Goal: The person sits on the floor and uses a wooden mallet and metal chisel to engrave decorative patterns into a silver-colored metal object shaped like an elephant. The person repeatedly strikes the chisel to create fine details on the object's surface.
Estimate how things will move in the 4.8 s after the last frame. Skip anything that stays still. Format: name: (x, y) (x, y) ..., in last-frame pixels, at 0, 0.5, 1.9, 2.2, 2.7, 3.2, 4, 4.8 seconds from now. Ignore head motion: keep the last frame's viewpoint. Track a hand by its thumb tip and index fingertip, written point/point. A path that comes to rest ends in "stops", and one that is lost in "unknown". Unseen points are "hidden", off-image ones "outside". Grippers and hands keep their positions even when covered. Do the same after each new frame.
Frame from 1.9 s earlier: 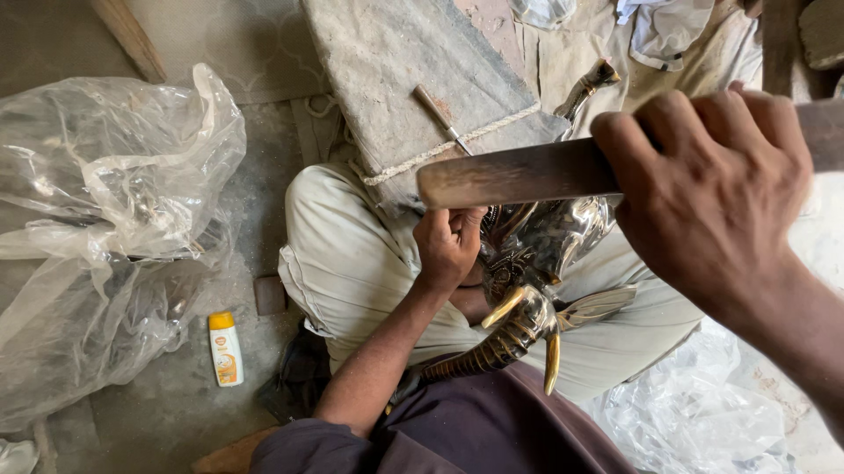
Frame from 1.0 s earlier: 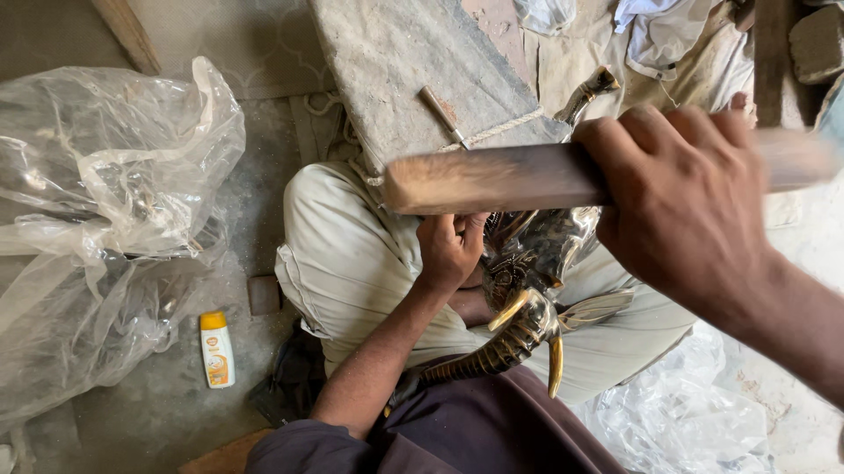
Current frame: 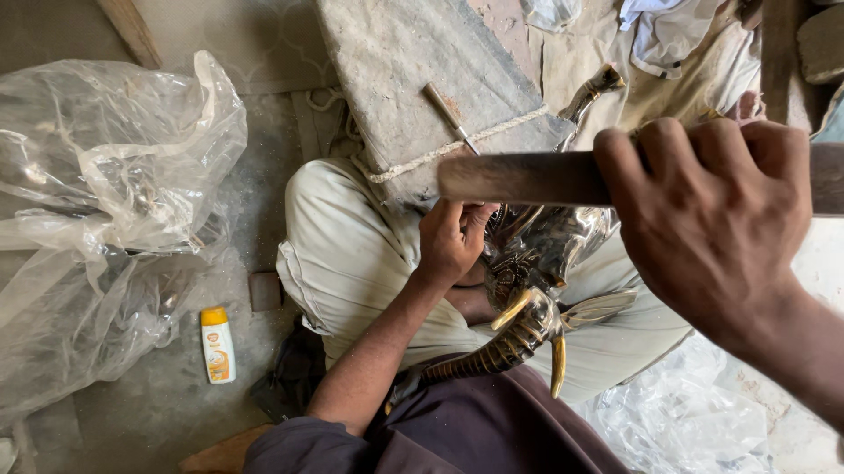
wooden bar mallet: (666, 179) (650, 181) (619, 173) (633, 177) (599, 182) (635, 180) (634, 196) (641, 181)
small wooden-handled chisel: hidden (475, 200) (456, 204) hidden hidden hidden hidden (480, 198)
left hand: (490, 207)/(481, 193) (493, 207)/(485, 196) (478, 208)/(465, 204) (489, 215)/(475, 212) (485, 213)/(470, 209) (485, 217)/(475, 209) (484, 217)/(476, 214) (495, 207)/(485, 195)
right hand: (620, 162)/(621, 151) (625, 168)/(635, 161) (627, 175)/(632, 149) (611, 170)/(604, 148) (588, 166)/(583, 148) (596, 171)/(600, 161) (613, 186)/(614, 174) (645, 183)/(636, 146)

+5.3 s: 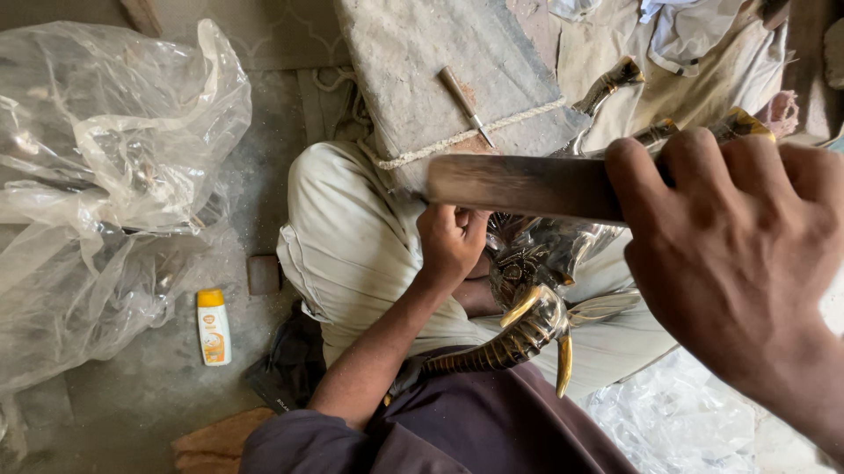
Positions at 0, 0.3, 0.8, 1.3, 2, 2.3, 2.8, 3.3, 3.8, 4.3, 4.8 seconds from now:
wooden bar mallet: (666, 192) (643, 188) (640, 192) (616, 190) (677, 222) (676, 243) (698, 314) (764, 278) (623, 241) (645, 232) (617, 216)
small wooden-handled chisel: hidden hidden hidden hidden hidden hidden (407, 220) (510, 169) (508, 177) (506, 184) (502, 177)
left hand: (493, 198)/(480, 196) (497, 208)/(487, 202) (493, 209)/(483, 199) (494, 211)/(490, 206) (489, 211)/(479, 205) (495, 213)/(489, 209) (425, 227)/(412, 208) (520, 188)/(518, 167) (512, 193)/(524, 165) (514, 193)/(512, 171) (507, 193)/(512, 173)
right hand: (648, 176)/(643, 162) (639, 172)/(639, 157) (625, 178)/(638, 172) (638, 183)/(629, 168) (640, 213)/(637, 176) (663, 223)/(673, 208) (646, 320)/(654, 324) (663, 317)/(734, 286) (629, 264)/(658, 201) (634, 253)/(695, 197) (640, 243)/(652, 185)

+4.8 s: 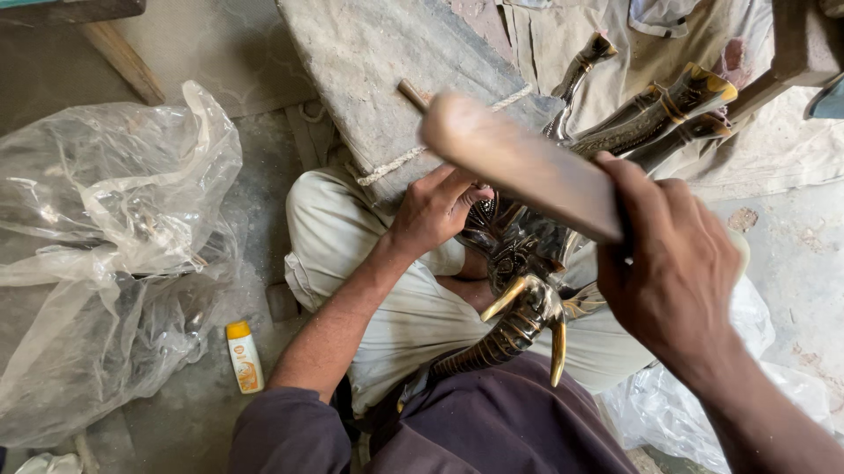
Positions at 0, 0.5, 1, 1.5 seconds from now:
wooden bar mallet: (580, 198) (607, 200) (596, 207) (584, 191)
right hand: (611, 220)/(604, 162) (612, 224)/(642, 184) (596, 216)/(620, 195) (598, 209)/(614, 179)

